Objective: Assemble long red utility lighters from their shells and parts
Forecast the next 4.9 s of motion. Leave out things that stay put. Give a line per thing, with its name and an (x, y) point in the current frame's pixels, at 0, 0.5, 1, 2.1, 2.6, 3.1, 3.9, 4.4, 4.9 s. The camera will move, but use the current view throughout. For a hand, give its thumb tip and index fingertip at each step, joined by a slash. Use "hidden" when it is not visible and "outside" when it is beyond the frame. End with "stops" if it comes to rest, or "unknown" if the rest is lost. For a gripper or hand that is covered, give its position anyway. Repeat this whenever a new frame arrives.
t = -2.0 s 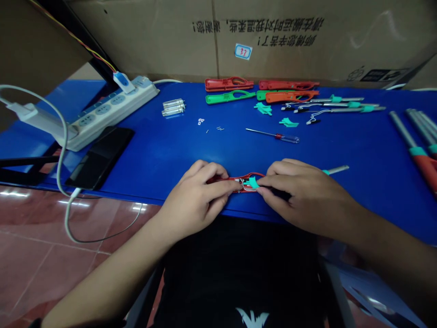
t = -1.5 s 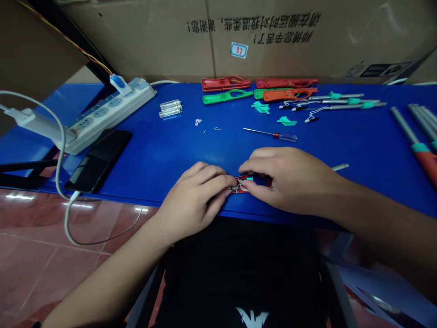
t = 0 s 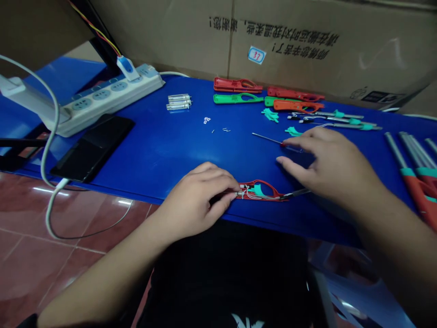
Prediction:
small screwdriver with clear and red handle: (279, 142) (282, 142) (293, 200) (288, 201) (287, 203) (280, 214) (288, 210) (290, 209) (297, 214)
left hand: (234, 196)/(241, 193) (234, 197)/(243, 193) (235, 198)/(243, 192) (235, 197)/(247, 190) (236, 198)/(248, 189) stops
right hand: (279, 157)/(281, 145) (286, 146)/(286, 145) (304, 202)/(295, 196) (302, 208)/(293, 199) (297, 211)/(288, 203) (296, 229)/(286, 219) (295, 218)/(290, 207) (297, 216)/(292, 207) (304, 221)/(297, 212)

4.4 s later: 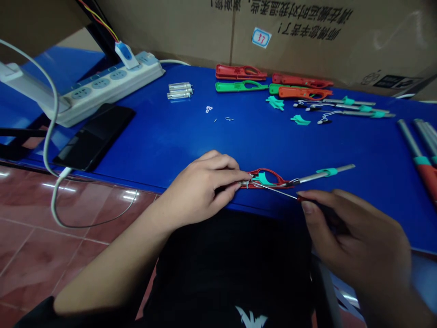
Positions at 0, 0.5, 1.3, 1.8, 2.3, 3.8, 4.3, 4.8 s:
small screwdriver with clear and red handle: (296, 198) (304, 202) (296, 196) (284, 197) (299, 195) (288, 185) (296, 194) (310, 189)
right hand: (304, 204)/(299, 196) (312, 209)/(304, 201) (304, 205)/(301, 194) (324, 225)/(288, 210) (320, 215)/(305, 201) (299, 192)/(291, 191) (304, 198)/(300, 193) (321, 188)/(317, 189)

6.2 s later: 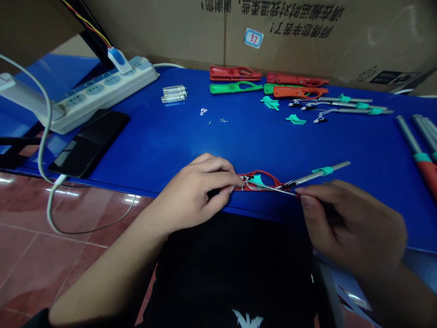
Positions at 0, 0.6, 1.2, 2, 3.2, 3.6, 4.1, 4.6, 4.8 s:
small screwdriver with clear and red handle: (294, 194) (291, 180) (295, 179) (291, 188) (307, 164) (302, 151) stops
metal nozzle tube with teal collar: (319, 173) (319, 173) (319, 173) (319, 173) (319, 173) (319, 173) (328, 171) (336, 173) (343, 183)
right hand: (303, 196)/(296, 192) (299, 175)/(292, 178) (305, 178)/(297, 179) (301, 194)/(291, 188) (314, 155)/(308, 160) (313, 154)/(312, 149) (265, 191)/(260, 187) (267, 186)/(263, 194) (269, 188)/(265, 195)

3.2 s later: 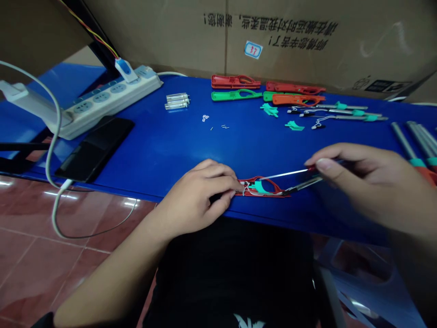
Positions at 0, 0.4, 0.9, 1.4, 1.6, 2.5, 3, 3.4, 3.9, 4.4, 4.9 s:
small screwdriver with clear and red handle: (305, 169) (301, 156) stops
red lighter body with teal trigger: (247, 188) (247, 187) (247, 188) (246, 187) (247, 187) (247, 186) (248, 186) (249, 185) (251, 170) (252, 174) (253, 175)
metal nozzle tube with teal collar: (311, 182) (311, 182) (319, 177) (326, 179) (333, 188) (333, 187) (334, 186) (335, 188) (330, 181) (327, 180) (321, 185)
left hand: (232, 192)/(245, 191) (234, 192)/(247, 190) (240, 196)/(250, 190) (239, 197)/(249, 190) (237, 194)/(248, 188) (237, 194)/(251, 188) (233, 194)/(258, 192) (231, 193)/(260, 195) (245, 187)/(263, 179) (253, 183)/(258, 182) (251, 185)/(257, 181)
right hand: (311, 161)/(306, 165) (311, 160)/(311, 155) (265, 196)/(261, 192) (267, 191)/(264, 199) (269, 192)/(265, 199) (267, 185)/(270, 195) (284, 201)/(272, 196) (285, 199)/(275, 196) (284, 185)/(271, 181) (291, 189)/(277, 184) (306, 185)/(292, 183)

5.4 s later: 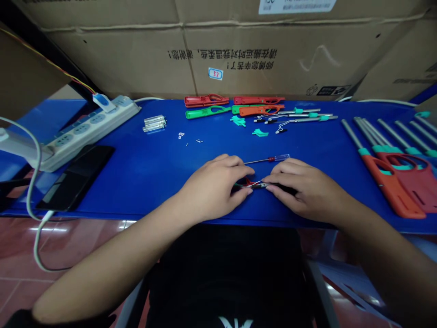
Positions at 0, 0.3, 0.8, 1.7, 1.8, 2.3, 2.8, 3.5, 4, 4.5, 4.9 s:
left hand: (250, 190)/(256, 176) (253, 190)/(257, 186) (252, 190)/(260, 188) (254, 191)/(255, 189) (253, 191)/(254, 191) (254, 190)/(254, 192) (253, 190)/(253, 192) (255, 192)/(252, 193) (253, 194)/(255, 184) (250, 193)/(255, 186) (250, 194)/(253, 195)
right hand: (270, 188)/(261, 186) (273, 187)/(263, 184) (274, 187)/(263, 184) (267, 188)/(257, 188) (267, 188)/(257, 189) (267, 189)/(258, 191) (266, 190)/(258, 192) (264, 192)/(257, 194) (267, 190)/(253, 189) (263, 188)/(255, 189) (262, 191)/(260, 192)

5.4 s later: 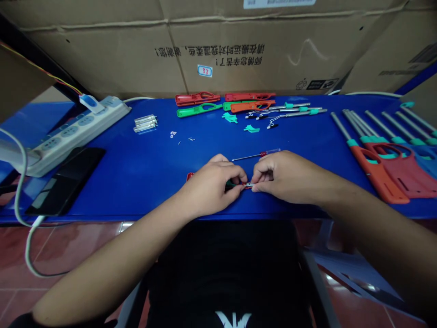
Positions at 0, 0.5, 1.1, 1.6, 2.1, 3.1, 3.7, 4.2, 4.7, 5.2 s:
red lighter cover shell: (249, 96) (249, 96) (249, 96) (247, 95) (238, 92) (214, 187) stops
left hand: (241, 187)/(249, 185) (209, 166)/(211, 165) (195, 169)/(198, 168) (192, 97)/(196, 110) (214, 131)/(210, 96) (206, 201)/(211, 180) (202, 199)/(212, 183) (197, 199)/(210, 183) (206, 198)/(212, 182) (204, 202)/(209, 187)
right hand: (253, 188)/(253, 188) (254, 187)/(253, 188) (277, 130)/(274, 131) (260, 102)/(259, 96) (260, 85)/(250, 88) (230, 196)/(219, 178) (228, 197)/(218, 180) (227, 195)/(215, 179) (226, 198)/(217, 183) (250, 189)/(245, 186)

